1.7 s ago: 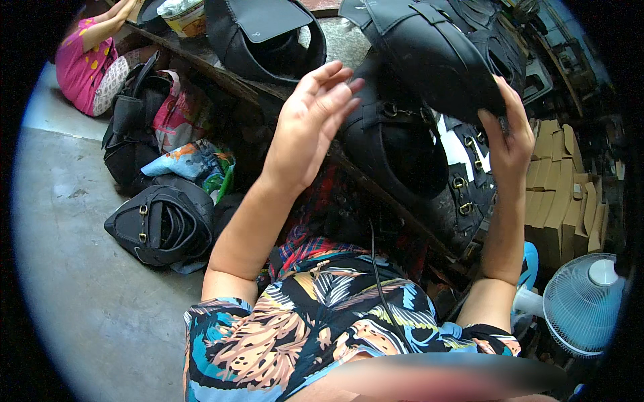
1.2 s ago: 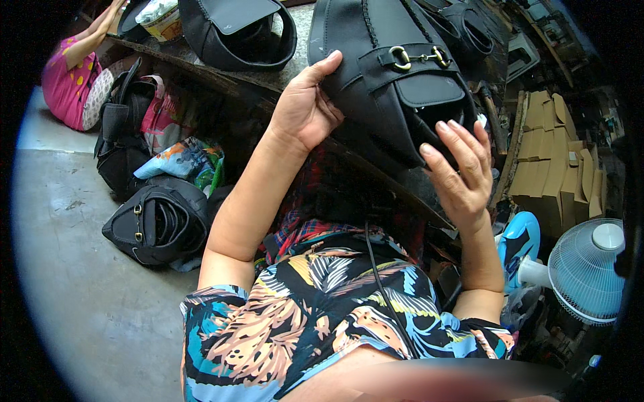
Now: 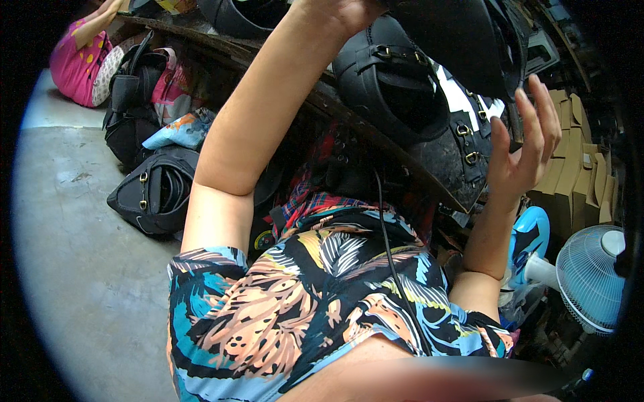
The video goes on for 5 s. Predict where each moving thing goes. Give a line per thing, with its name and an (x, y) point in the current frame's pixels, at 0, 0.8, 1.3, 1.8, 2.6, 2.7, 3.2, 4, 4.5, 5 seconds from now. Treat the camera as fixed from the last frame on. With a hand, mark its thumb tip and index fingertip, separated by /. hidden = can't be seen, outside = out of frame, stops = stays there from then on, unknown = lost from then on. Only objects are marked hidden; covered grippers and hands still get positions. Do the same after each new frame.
black loafer upper with gold buckle: (458, 35) (441, 40) (433, 42) (435, 44) (484, 40) (484, 41) (473, 45) (524, 81) (531, 96) (528, 97)
left hand: outside outside outside/(397, 2) outside outside outside outside outside/(390, 1) (351, 14)/(377, 12) (350, 26)/(370, 9)
right hand: (491, 110)/(515, 93) (446, 137)/(449, 121) (431, 139)/(439, 128) (431, 137)/(442, 131) (486, 102)/(503, 94) (485, 103)/(502, 96) (481, 111)/(495, 103) (526, 174)/(546, 166) (534, 189)/(552, 181) (530, 191)/(548, 183)

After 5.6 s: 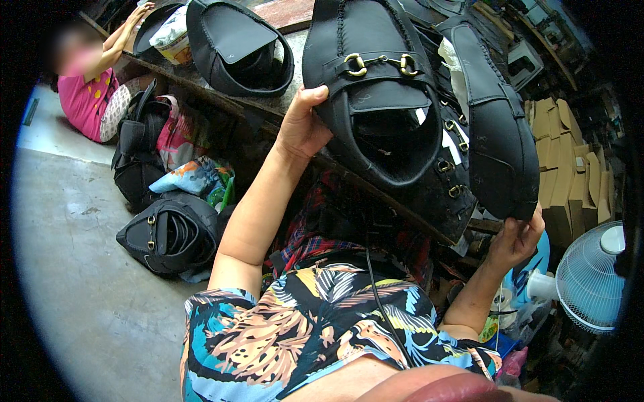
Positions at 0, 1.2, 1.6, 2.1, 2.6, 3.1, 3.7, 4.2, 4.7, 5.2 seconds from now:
black loafer upper with gold buckle: (498, 123) (498, 125) (499, 124) (500, 123) (498, 120) (496, 101) (479, 121) (477, 130) (479, 132) (495, 136)
black loafer upper with gold buckle: (372, 80) (377, 82) (377, 81) (391, 86) (383, 86) (367, 78) (361, 80) (339, 62) (292, 90) (251, 123)
left hand: (323, 88)/(347, 66) (332, 86)/(351, 66) (332, 88)/(354, 68) (311, 60)/(371, 62) (328, 66)/(372, 69) (306, 67)/(335, 60) (300, 65)/(320, 61) (259, 60)/(286, 54) (207, 109)/(243, 94) (175, 154)/(201, 129)
right hand: (508, 215)/(524, 203) (511, 216)/(523, 204) (512, 214)/(524, 204) (513, 210)/(530, 198) (514, 210)/(530, 198) (494, 189)/(497, 183) (475, 206)/(479, 200) (471, 210)/(472, 205) (475, 209)/(477, 202) (491, 212)/(500, 206)

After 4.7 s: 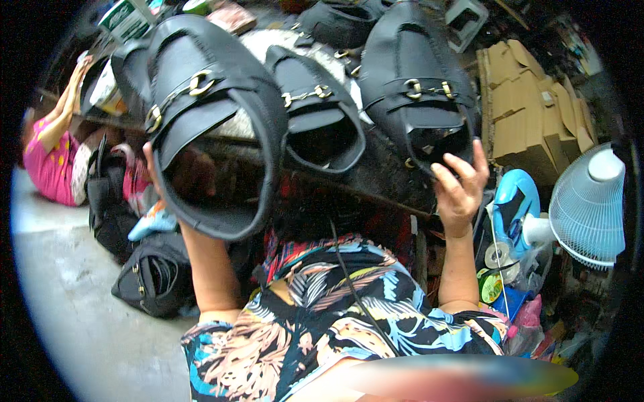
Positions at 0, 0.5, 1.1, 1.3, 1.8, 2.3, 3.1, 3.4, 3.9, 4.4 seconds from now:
black loafer upper with gold buckle: (420, 92) (438, 92) (428, 89) (431, 90) (435, 95) (443, 94) (434, 89) (452, 91) (445, 97) (427, 94)
black loafer upper with gold buckle: (213, 113) (190, 154) (198, 175) (202, 174) (191, 167) (153, 166) (170, 171) (161, 182) (231, 142) (242, 136)
left hand: (145, 156)/(169, 133) (134, 203)/(148, 174) (138, 218)/(152, 180) (138, 221)/(156, 181) (132, 225)/(150, 183) (129, 248)/(143, 203) (129, 248)/(141, 201) (132, 245)/(147, 200) (150, 184)/(192, 139) (180, 163)/(210, 136)
right hand: (438, 173)/(436, 166) (457, 172)/(463, 163) (453, 165)/(461, 155) (457, 168)/(463, 158) (447, 173)/(457, 165) (459, 172)/(471, 165) (463, 167)/(473, 157) (473, 167)/(492, 157) (473, 175)/(491, 159) (465, 173)/(483, 158)

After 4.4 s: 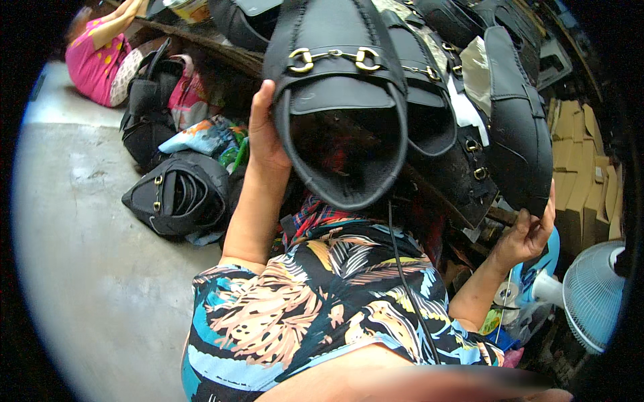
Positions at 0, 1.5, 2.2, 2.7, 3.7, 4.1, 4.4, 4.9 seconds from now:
black loafer upper with gold buckle: (518, 121) (511, 121) (515, 124) (510, 124) (499, 96) (494, 86) stops
black loafer upper with gold buckle: (337, 80) (331, 96) (326, 95) (328, 94) (337, 97) (343, 96) stops
left hand: (259, 83)/(301, 68) (268, 98)/(307, 84) (247, 105)/(289, 85) (243, 103)/(284, 81) (256, 102)/(300, 82) (265, 97)/(312, 80) (273, 98)/(319, 83) (274, 100)/(319, 84)
right hand: (523, 206)/(543, 200) (523, 202)/(542, 196) (525, 198)/(543, 191) (522, 198)/(540, 191) (513, 184)/(530, 178) (511, 166)/(528, 160) (513, 169)/(530, 163) (512, 171)/(529, 165)

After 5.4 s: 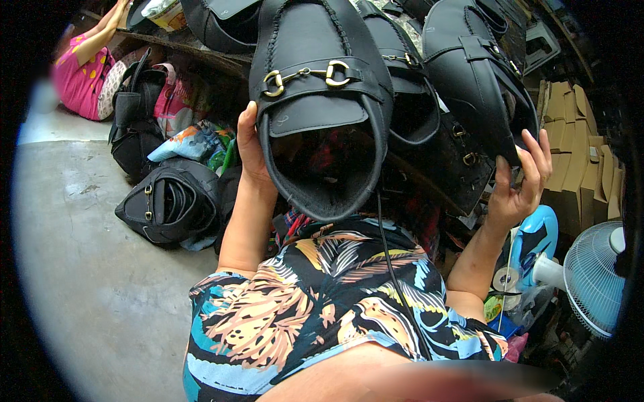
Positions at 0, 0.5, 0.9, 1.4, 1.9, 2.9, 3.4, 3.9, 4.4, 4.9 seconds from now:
black loafer upper with gold buckle: (478, 70) (510, 84) (524, 111) (502, 104) (498, 102) (502, 98) (501, 96) (504, 95) (515, 103) (424, 104)
black loafer upper with gold buckle: (320, 92) (278, 76) (387, 117) (379, 90) (386, 91) (396, 91) (388, 80) (389, 69) outside (366, 10)
black loafer upper with gold buckle: (408, 72) (408, 72) (408, 72) (408, 72) (408, 72) (408, 72) (408, 72) (416, 43) (424, 13) (354, 14)
left hand: (239, 101)/(287, 79) (204, 87)/(245, 63) (326, 110)/(353, 99) (310, 83)/(335, 80) (319, 80)/(337, 80) (350, 84)/(356, 78) (355, 80)/(324, 43) (401, 176)/(429, 138) (424, 72)/(436, 51) (367, 46)/(363, 40)
right hand: (500, 153)/(516, 145) (519, 165)/(537, 163) (521, 188)/(537, 186) (495, 182)/(506, 177) (492, 181)/(501, 176) (497, 179)/(508, 174) (506, 178)/(518, 175) (508, 180)/(522, 176) (515, 189)/(531, 187) (444, 194)/(451, 188)

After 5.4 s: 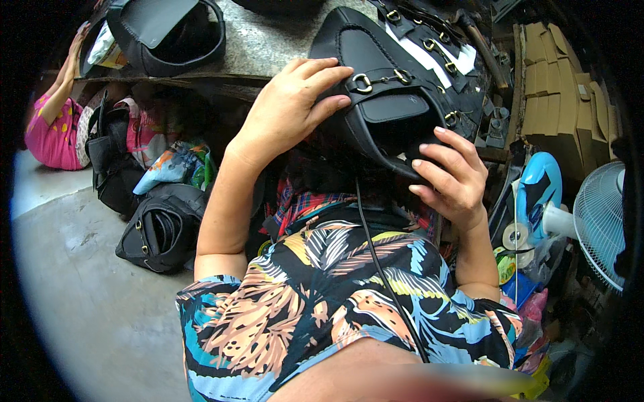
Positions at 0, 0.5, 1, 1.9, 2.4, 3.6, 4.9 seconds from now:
black loafer upper with gold buckle: (377, 88) (383, 90) (378, 86) (354, 83) (356, 77) (366, 72) (377, 113)
black strap with gold buckle: (383, 8) (383, 8) (383, 8) (383, 8) hidden (385, 3) (403, 84)
left hand: (344, 100)/(349, 68) (364, 104)/(352, 70) (354, 96)/(345, 67) (315, 95)/(305, 68) (309, 85)/(301, 60) (336, 94)/(324, 64) (356, 79)/(352, 39)
right hand: (413, 185)/(422, 163) (445, 98)/(444, 79) (456, 84)/(451, 56) (474, 81)/(473, 79) (483, 112)/(483, 110) (388, 18)/(403, 6) (430, 108)/(414, 70)

